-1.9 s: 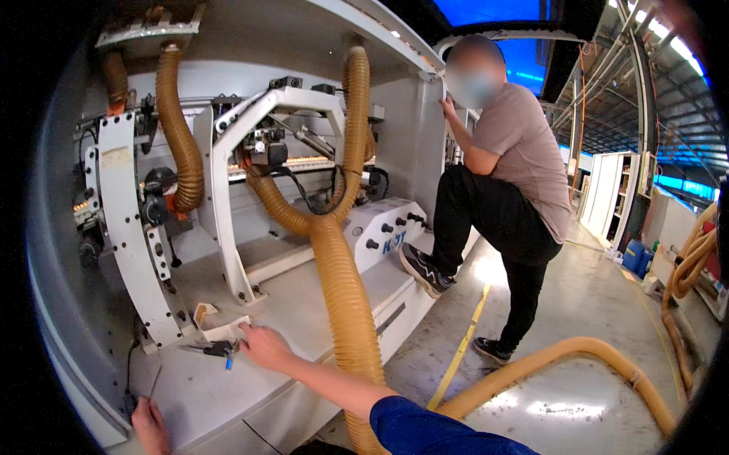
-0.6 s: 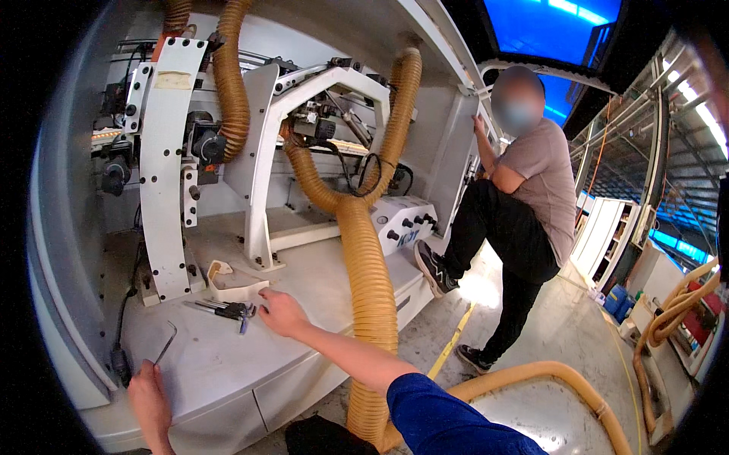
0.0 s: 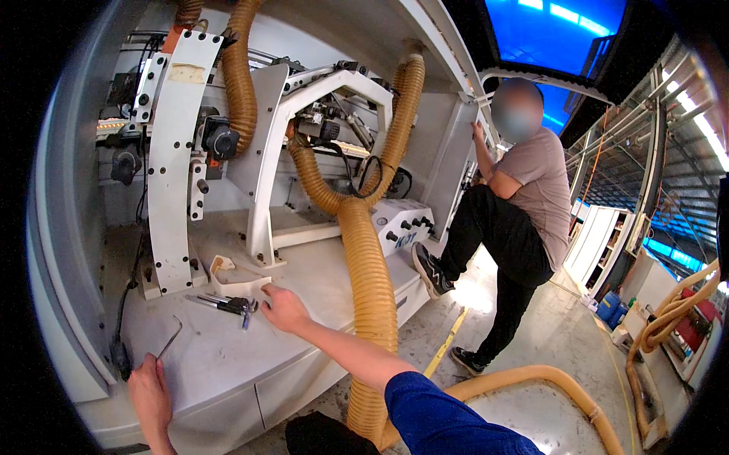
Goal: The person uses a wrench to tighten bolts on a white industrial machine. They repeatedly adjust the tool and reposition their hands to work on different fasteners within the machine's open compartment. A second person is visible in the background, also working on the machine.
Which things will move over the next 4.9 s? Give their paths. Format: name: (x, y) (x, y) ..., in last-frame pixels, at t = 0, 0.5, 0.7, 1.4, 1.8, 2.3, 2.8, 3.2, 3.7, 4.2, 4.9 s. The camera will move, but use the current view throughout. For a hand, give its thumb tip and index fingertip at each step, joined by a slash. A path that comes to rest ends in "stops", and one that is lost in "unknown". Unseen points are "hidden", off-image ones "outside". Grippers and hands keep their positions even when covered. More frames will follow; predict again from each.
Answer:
silver L-shaped hex key: (167, 344) (155, 355) (185, 337) (56, 321) (154, 320) (75, 314) (151, 348) (159, 350) (153, 351) (163, 348) (160, 350)
left hand: (156, 363)/(153, 372) (154, 371)/(154, 377) (176, 363)/(173, 368) (79, 368)/(84, 355) (151, 354)/(152, 345) (94, 348)/(101, 346) (145, 366)/(144, 372) (151, 367)/(149, 371) (148, 373)/(145, 377) (159, 368)/(155, 370) (148, 370)/(147, 375)
right hand: (266, 302)/(266, 289) (258, 308)/(257, 292) (282, 303)/(282, 288) (267, 300)/(267, 287) (273, 299)/(273, 286) (256, 303)/(258, 291) (262, 304)/(263, 291) (266, 303)/(267, 291) (258, 307)/(260, 293) (271, 298)/(270, 286) (265, 304)/(266, 294)

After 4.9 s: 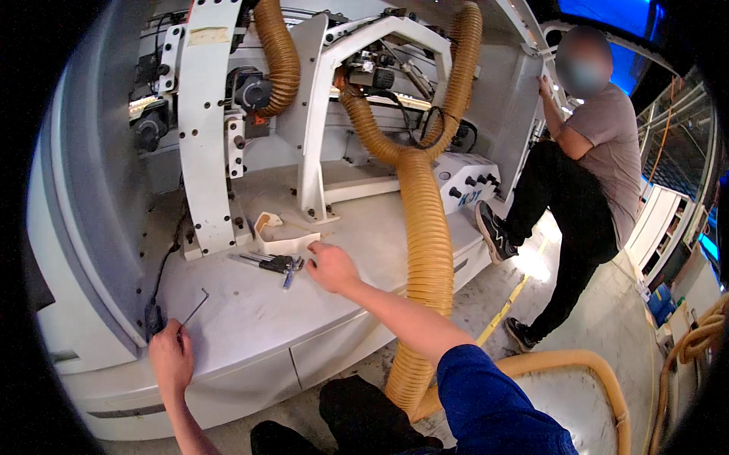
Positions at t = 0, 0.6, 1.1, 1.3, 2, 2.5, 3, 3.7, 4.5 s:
silver L-shaped hex key: (194, 312) (179, 327) (172, 293) (85, 347) (119, 305) hidden hidden (186, 317) (182, 322)
left hand: (180, 332)/(178, 337) (174, 349)/(171, 349) (166, 321)/(166, 315) (112, 369)/(99, 358) (125, 344)/(126, 331) unknown
right hand: (311, 261)/(313, 250) (297, 274)/(297, 258) (317, 254)/(317, 242) (319, 255)/(319, 241) (308, 260)/(308, 245) (322, 250)/(319, 238) (320, 251)/(319, 239) (312, 256)/(314, 246) (310, 257)/(311, 245)

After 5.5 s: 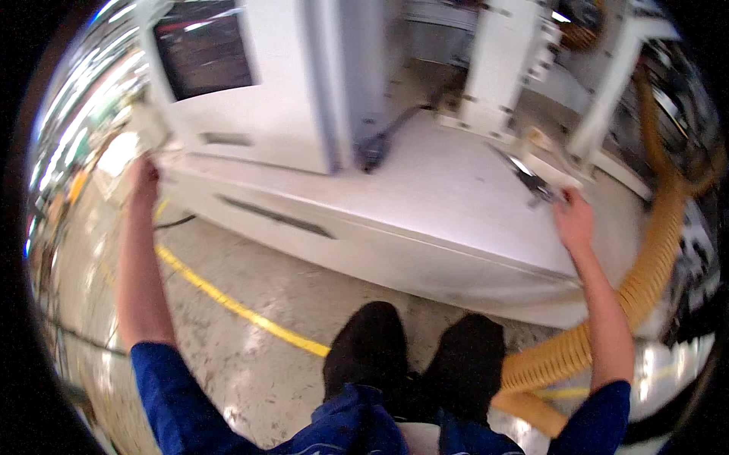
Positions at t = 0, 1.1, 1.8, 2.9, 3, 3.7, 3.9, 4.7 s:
silver L-shaped hex key: hidden (275, 154) (387, 171) (137, 132) (146, 123) (399, 181) (402, 177) hidden
left hand: (144, 152)/(145, 157) (267, 154)/(267, 147) (374, 175)/(366, 179) (151, 133)/(159, 120) (160, 128)/(169, 116) (383, 186)/(374, 189) (381, 182)/(371, 185) (279, 140)/(279, 127)
right hand: (556, 201)/(562, 188) (544, 199)/(551, 192) (549, 199)/(554, 189) (559, 199)/(563, 188) (559, 203)/(565, 191) (551, 199)/(559, 198) (548, 198)/(553, 201) (546, 197)/(549, 202)

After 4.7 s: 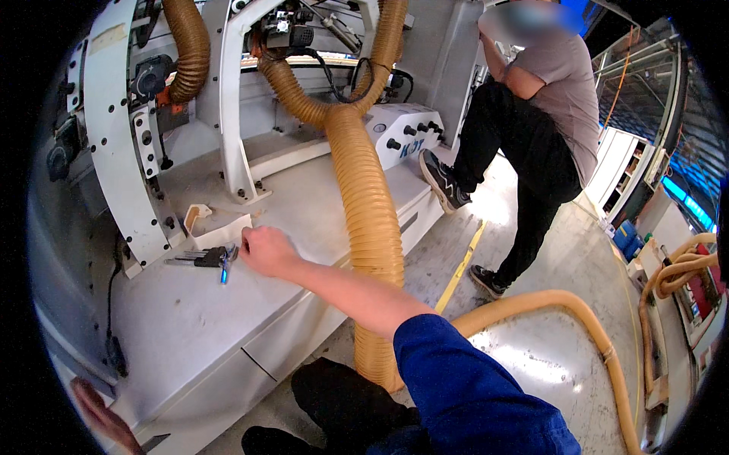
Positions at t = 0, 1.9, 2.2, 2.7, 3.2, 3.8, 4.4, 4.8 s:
right hand: (245, 248)/(252, 247) (241, 248)/(247, 246) (247, 247)/(253, 245) (247, 246)/(254, 244) (247, 247)/(254, 244) (251, 245)/(258, 242) (257, 238)/(262, 234) (258, 237)/(263, 233)

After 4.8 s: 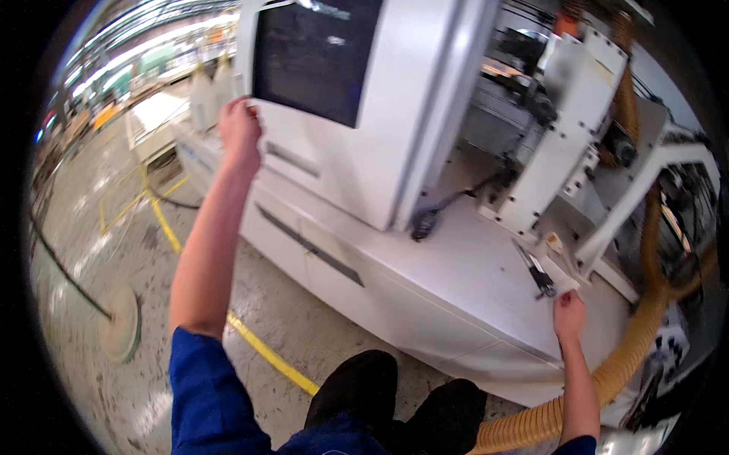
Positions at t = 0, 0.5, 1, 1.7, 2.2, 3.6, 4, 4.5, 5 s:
silver L-shaped hex key: (240, 89) (382, 199) (465, 256) (359, 153) hidden (439, 252) (446, 254) stops
left hand: (244, 101)/(250, 96) (363, 211)/(362, 205) (454, 268)/(461, 252) (353, 166)/(357, 141) unknown
right hand: (559, 298)/(563, 299) (549, 296)/(552, 298) (544, 297)/(547, 301) (550, 296)/(553, 301) stops

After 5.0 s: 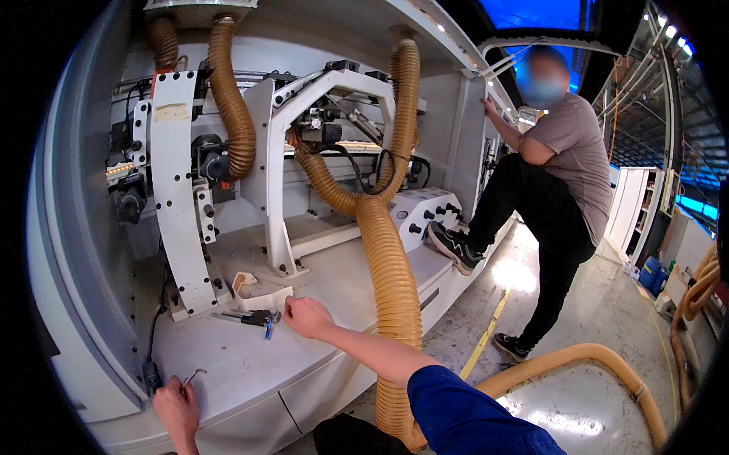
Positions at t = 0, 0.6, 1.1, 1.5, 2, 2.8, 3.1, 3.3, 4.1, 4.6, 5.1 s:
silver L-shaped hex key: (190, 379) (202, 375) (196, 377) (176, 374) (184, 388) (189, 380) (197, 374) (182, 389) (190, 384) (190, 383) (196, 378)

